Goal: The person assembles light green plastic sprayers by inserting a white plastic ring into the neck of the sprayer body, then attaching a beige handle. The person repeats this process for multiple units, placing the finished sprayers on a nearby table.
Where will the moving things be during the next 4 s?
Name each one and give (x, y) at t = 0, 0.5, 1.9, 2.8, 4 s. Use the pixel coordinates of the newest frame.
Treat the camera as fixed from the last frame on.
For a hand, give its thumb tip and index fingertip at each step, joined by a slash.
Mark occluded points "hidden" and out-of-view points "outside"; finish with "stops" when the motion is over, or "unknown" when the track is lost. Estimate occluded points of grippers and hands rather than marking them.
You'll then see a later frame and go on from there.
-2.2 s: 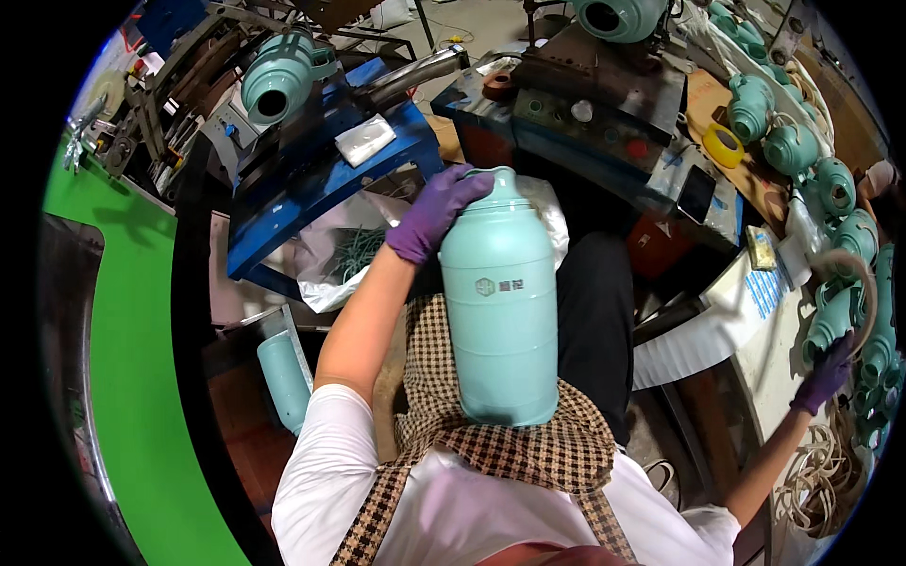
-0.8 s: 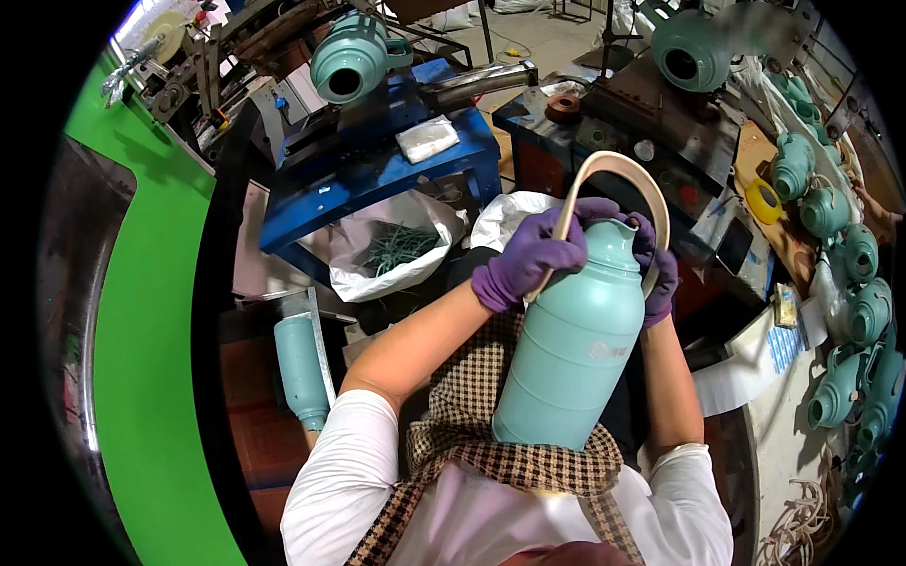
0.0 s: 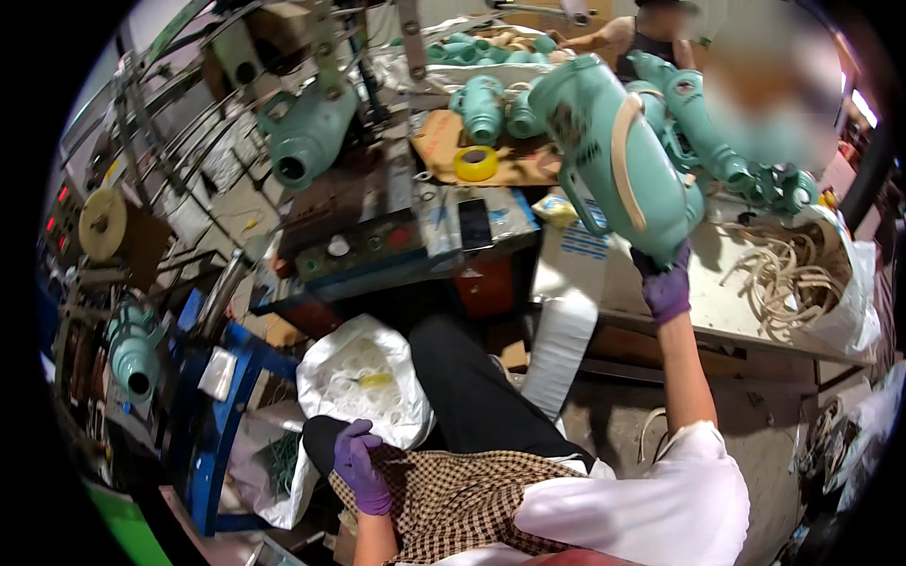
light green plastic flask body: (616, 156) (642, 71) hidden hidden (619, 66)
light green plastic flask body: outside outside outside outside (338, 509)
left hand: (357, 439)/(377, 441) (405, 386)/(414, 391) outside outside (359, 517)/(329, 502)
right hand: (672, 238)/(657, 224) (643, 75)/(641, 75) (484, 321)/(469, 293) (410, 468)/(395, 466) (388, 544)/(349, 529)

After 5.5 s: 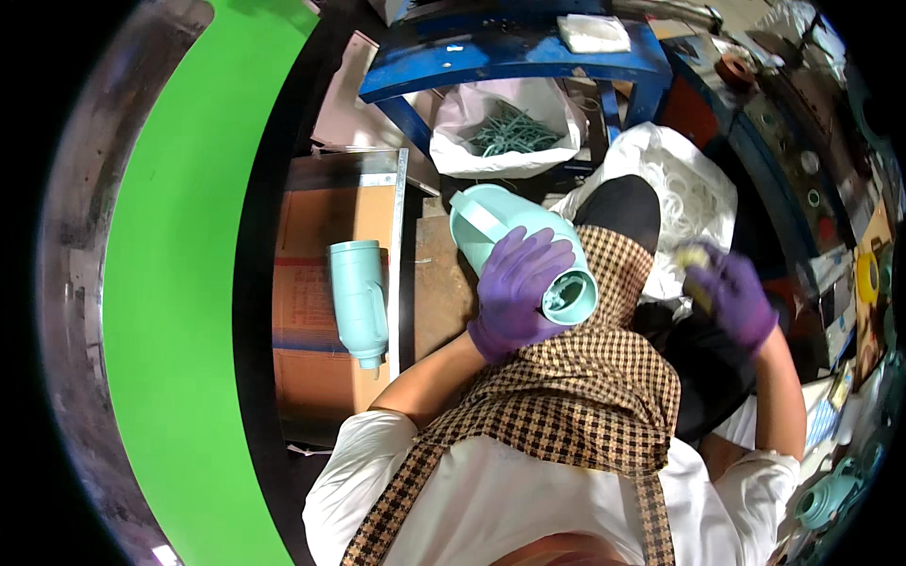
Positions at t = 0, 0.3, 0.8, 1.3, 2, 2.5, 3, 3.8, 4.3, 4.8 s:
light green plastic flask body: (517, 248) (541, 228) (540, 151) (508, 181) (565, 223) (571, 214) (572, 218) (616, 210) (617, 204) (651, 210)
yellow trimming knife: (694, 275) (624, 341) (603, 298) (646, 256) (678, 222) stops
left hand: (580, 302)/(573, 253) (600, 307)/(605, 275) (554, 178)/(533, 134) (474, 201)/(432, 148) (555, 266)/(550, 212) (572, 274)/(575, 228) (592, 281)/(607, 242) (624, 299)/(652, 262) (625, 299)/(670, 274) (636, 303)/(677, 283)
right hand: (688, 256)/(681, 243) (615, 331)/(616, 349) (615, 278)/(595, 253) (659, 216)/(661, 212) (543, 294)/(540, 276) (542, 279)/(542, 269) (563, 287)/(561, 277) (604, 306)/(598, 294) (613, 318)/(614, 301) (617, 321)/(620, 300)

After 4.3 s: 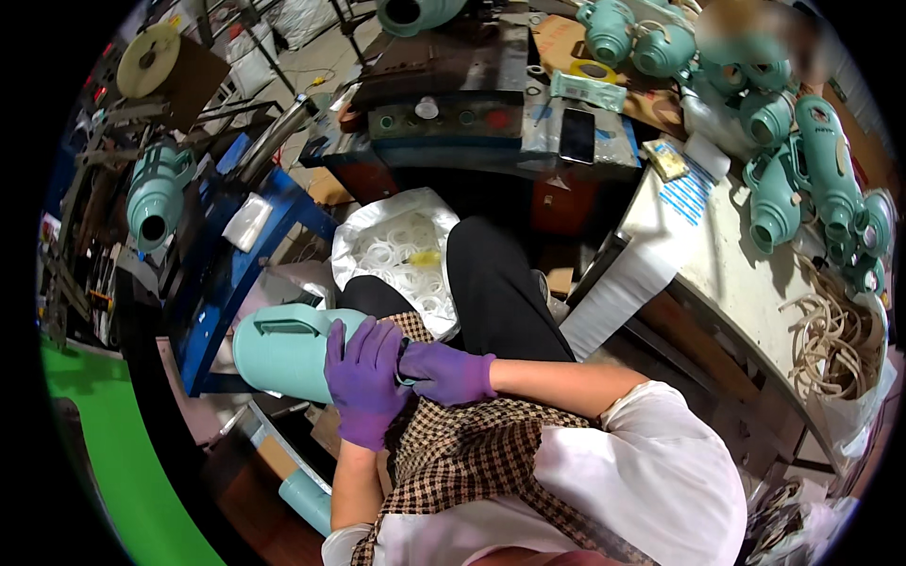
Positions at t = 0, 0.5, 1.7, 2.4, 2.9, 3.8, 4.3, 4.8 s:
light green plastic flask body: (304, 351) (316, 334) (400, 319) (395, 324) (307, 391) (388, 370) (123, 264) (123, 264)
light green plastic flask body: (159, 195) (159, 195) (159, 195) (159, 195) (159, 195) (152, 186) (301, 374) (226, 193)
light green plastic flask body: (418, 14) (418, 14) (418, 14) (418, 14) (418, 14) (418, 14) (418, 14) (451, 114)
small blue sticker: hidden hidden (673, 194) (378, 264) hidden hidden hidden hidden
left hand: (407, 370)/(399, 330) (411, 366)/(407, 330) (427, 437)/(451, 429) (425, 424)/(452, 416) (323, 500)/(303, 472) (175, 238)/(185, 190) (252, 390)/(235, 319) (172, 304)/(168, 288)
right hand: (420, 386)/(409, 376) (425, 384)/(409, 372) (673, 202)/(677, 200) (385, 272)/(389, 247) (212, 260)/(187, 233) (414, 340)/(429, 307) (391, 102)/(398, 52) (533, 211)/(507, 152)

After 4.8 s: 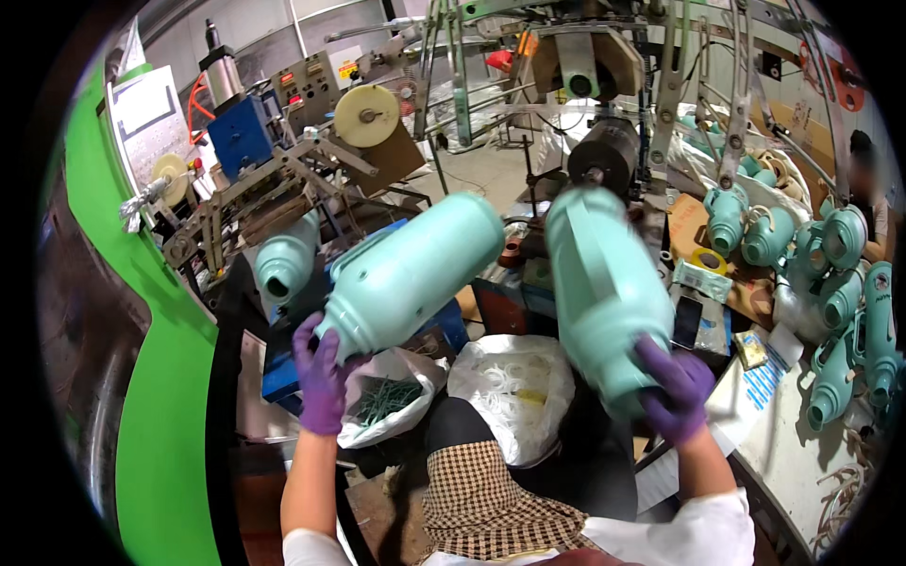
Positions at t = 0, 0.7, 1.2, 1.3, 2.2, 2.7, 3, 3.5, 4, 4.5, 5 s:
light green plastic flask body: (411, 276) (599, 167) stops
light green plastic flask body: (612, 297) (587, 469) (579, 448) (562, 443) (535, 448) (499, 458) (493, 455) (504, 455) (508, 455) (752, 387) hidden
beige handle: hidden hidden hidden (847, 472) hidden (499, 302) (481, 362) (509, 305) (577, 346) (753, 379) hidden
left hand: (332, 331)/(326, 315) (660, 257)/(655, 217) (578, 384)/(568, 370) (550, 358)/(559, 341) (532, 352)/(544, 344) (483, 383)/(508, 346) (479, 375)/(504, 334) (489, 378)/(487, 352) (509, 440)/(524, 399) (492, 464)/(506, 462) (590, 462)/(595, 458)
right hand: (646, 381)/(643, 337) (639, 453)/(632, 415) (832, 466)/(840, 458) (845, 470)/(848, 468) (838, 458)/(861, 435) (553, 368)/(536, 373) (529, 433)/(515, 410) (587, 363)/(549, 339) (538, 368)/(523, 349) (840, 422)/(832, 395) (882, 301)/(888, 279)

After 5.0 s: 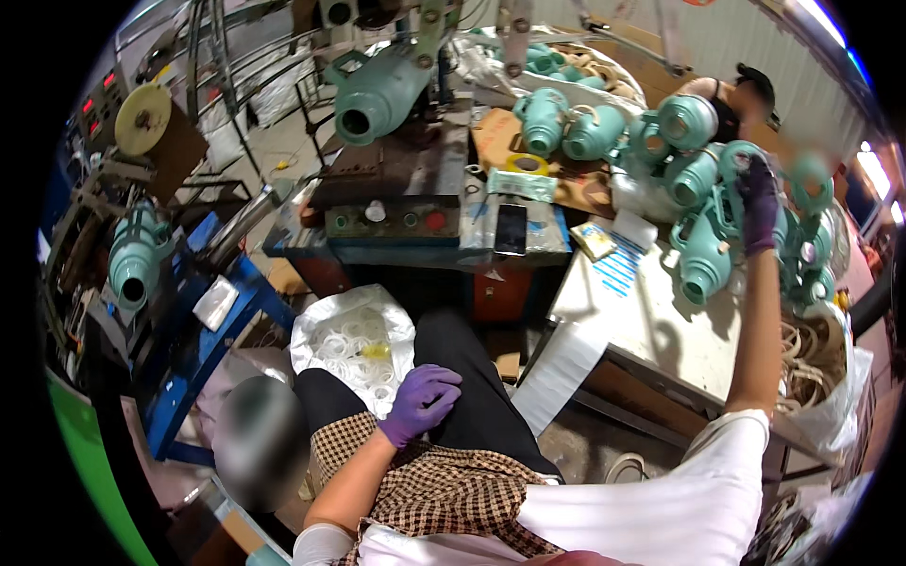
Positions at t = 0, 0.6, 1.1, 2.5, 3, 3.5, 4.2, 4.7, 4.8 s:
printed ice pop wrapper: (521, 185) (522, 189) (406, 316) (368, 343) (381, 342) (381, 334) (402, 390) stops
left hand: (452, 397)/(454, 392) (441, 408)/(439, 399) (372, 311)/(411, 282) (319, 319)/(363, 294) (363, 318)/(374, 312) (378, 329)/(388, 321) (394, 340)/(396, 345) (393, 339)/(401, 347) (386, 337)/(393, 342)
right hand: (748, 175)/(753, 156) (532, 179)/(535, 189) (449, 342)/(428, 330) (382, 370)/(377, 371) (393, 366)/(391, 369) (391, 362)/(393, 367) (403, 339)/(405, 345) (406, 359)/(401, 351) (400, 364)/(395, 356)

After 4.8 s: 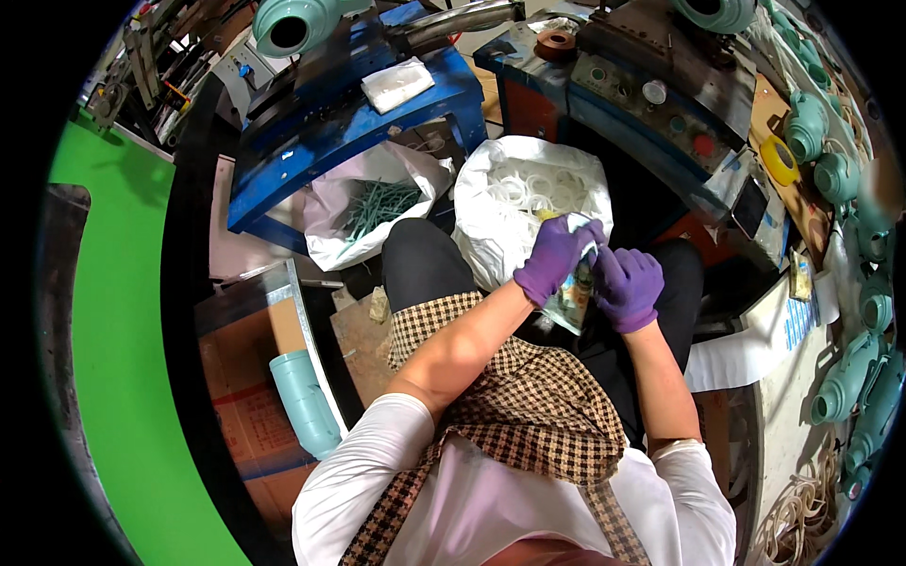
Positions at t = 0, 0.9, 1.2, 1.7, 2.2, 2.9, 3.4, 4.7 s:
printed ice pop wrapper: (575, 283) (581, 239) (639, 244) (662, 251) (664, 253) (643, 238) (609, 257) (653, 391)
pale green ice pop: hidden (602, 211) (665, 209) (684, 202) (689, 210) (672, 194) (580, 224) (630, 484)
left hand: (595, 224)/(597, 233) (565, 189)/(577, 179) (620, 241)/(630, 218) (634, 282)/(656, 266) (632, 284)/(656, 264) (608, 236)/(609, 213) (410, 126)/(471, 89) (574, 259)/(623, 184)
right hand: (595, 263)/(598, 253) (581, 256)/(577, 249) (628, 243)/(624, 232) (663, 243)/(655, 236) (661, 249)/(660, 234) (634, 245)/(637, 223) (606, 258)/(615, 238) (662, 389)/(676, 351)

